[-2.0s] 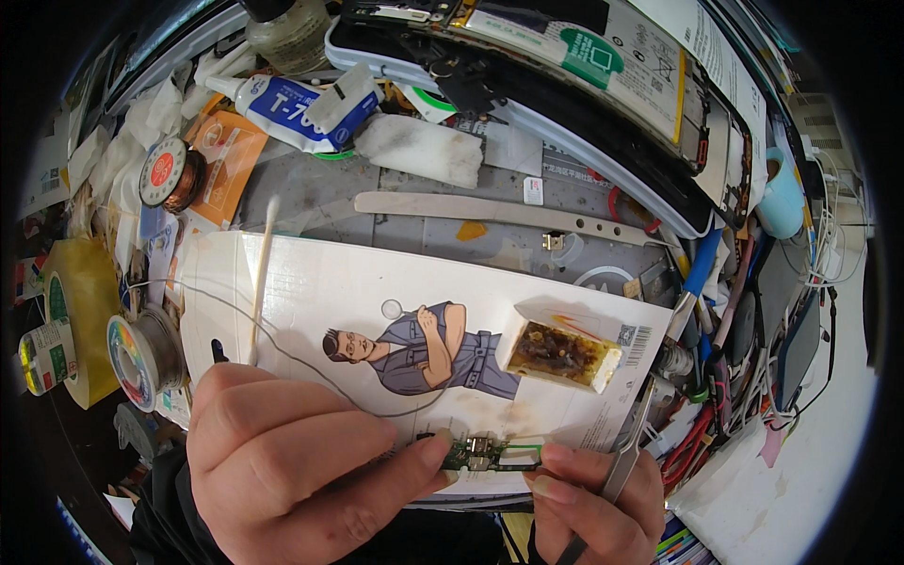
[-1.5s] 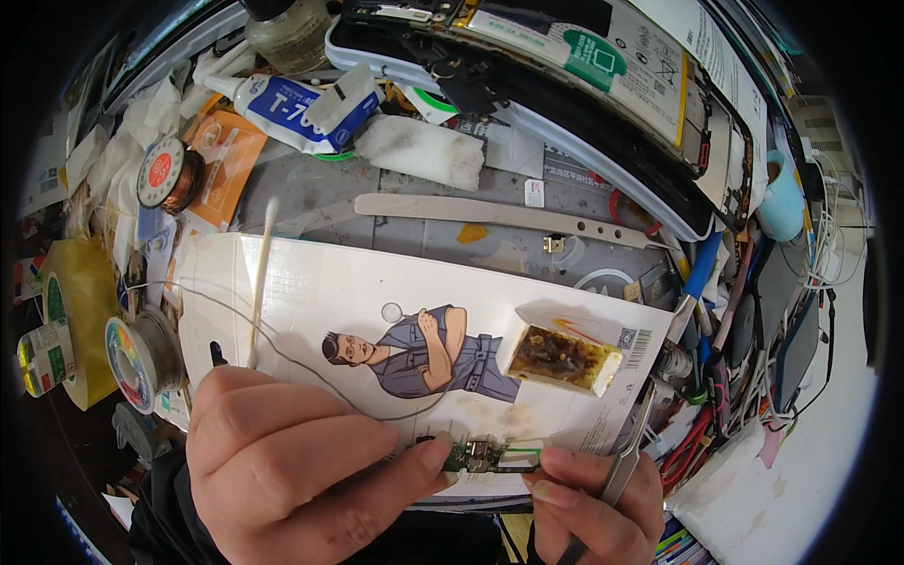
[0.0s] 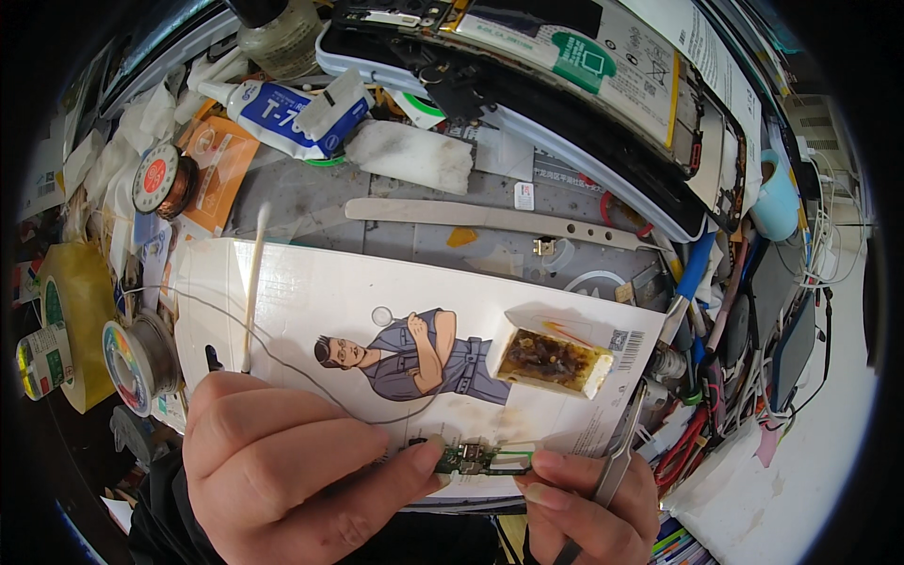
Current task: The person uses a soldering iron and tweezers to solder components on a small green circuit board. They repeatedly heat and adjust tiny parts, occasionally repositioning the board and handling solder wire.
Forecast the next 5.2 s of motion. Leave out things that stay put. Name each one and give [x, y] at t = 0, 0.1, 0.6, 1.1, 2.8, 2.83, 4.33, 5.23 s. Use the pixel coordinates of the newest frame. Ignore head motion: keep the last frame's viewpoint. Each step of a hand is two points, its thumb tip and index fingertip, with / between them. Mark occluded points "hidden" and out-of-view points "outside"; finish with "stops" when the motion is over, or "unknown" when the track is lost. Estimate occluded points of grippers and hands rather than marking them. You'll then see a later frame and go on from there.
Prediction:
small green circuit board: [470, 459] [471, 459] [470, 462] [475, 468] [479, 480] stops
right hand: [518, 479]/[531, 491] [517, 479]/[533, 491] [518, 479]/[536, 494] [518, 482]/[538, 502] [517, 491]/[550, 494] stops

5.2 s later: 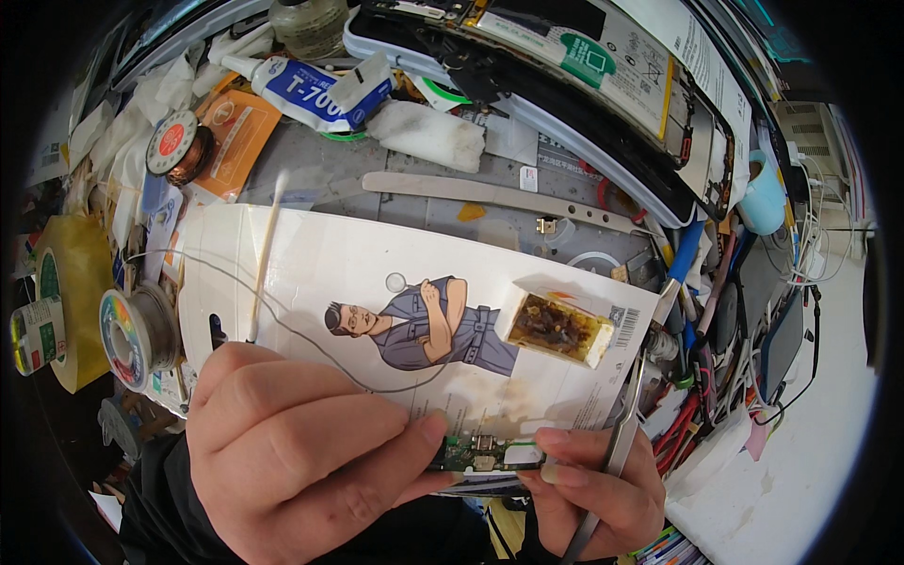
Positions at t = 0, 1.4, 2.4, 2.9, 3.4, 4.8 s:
small green circuit board: [482, 453] [480, 454] [440, 434] stops
metal tweezers: [619, 453] [614, 450] [656, 503] [601, 511] [590, 510] [586, 499]
left hand: [423, 481]/[431, 432] [422, 479]/[426, 435] [419, 499]/[411, 479] [401, 532]/[398, 533] [421, 549]/[399, 535] [436, 506]/[419, 501]
right hand: [517, 470]/[552, 465] [517, 467]/[550, 461] outside/[639, 524] [584, 547]/[602, 513] [581, 554]/[591, 493] [617, 548]/[600, 495]

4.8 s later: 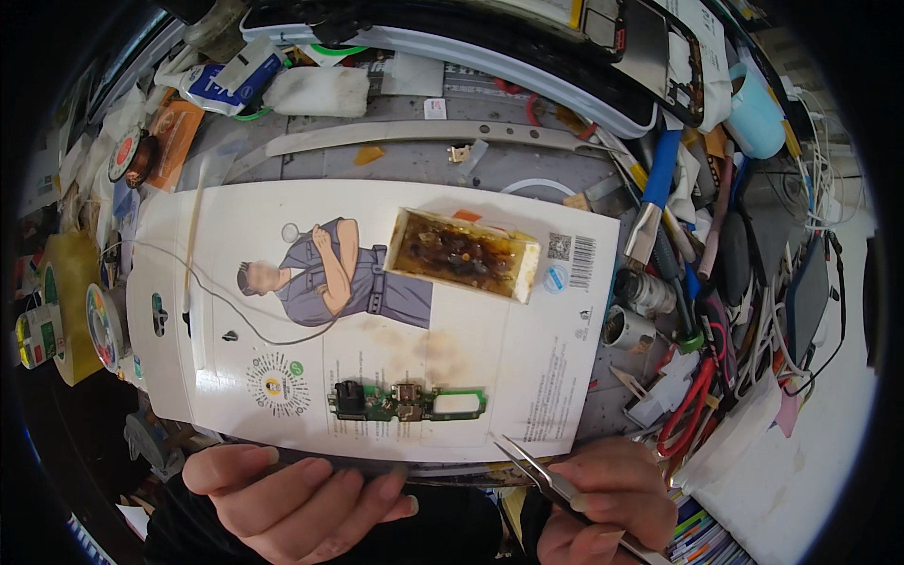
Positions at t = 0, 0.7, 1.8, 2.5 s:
metal tweezers: [568, 494] [547, 501] [561, 491] [561, 489]
left hand: [405, 496]/[381, 489] [411, 501]/[399, 489] [401, 514]/[388, 496] [398, 510]/[386, 487]
right hand: [601, 560]/[589, 488] [545, 562]/[566, 498] [572, 550]/[595, 491] [573, 543]/[587, 487]

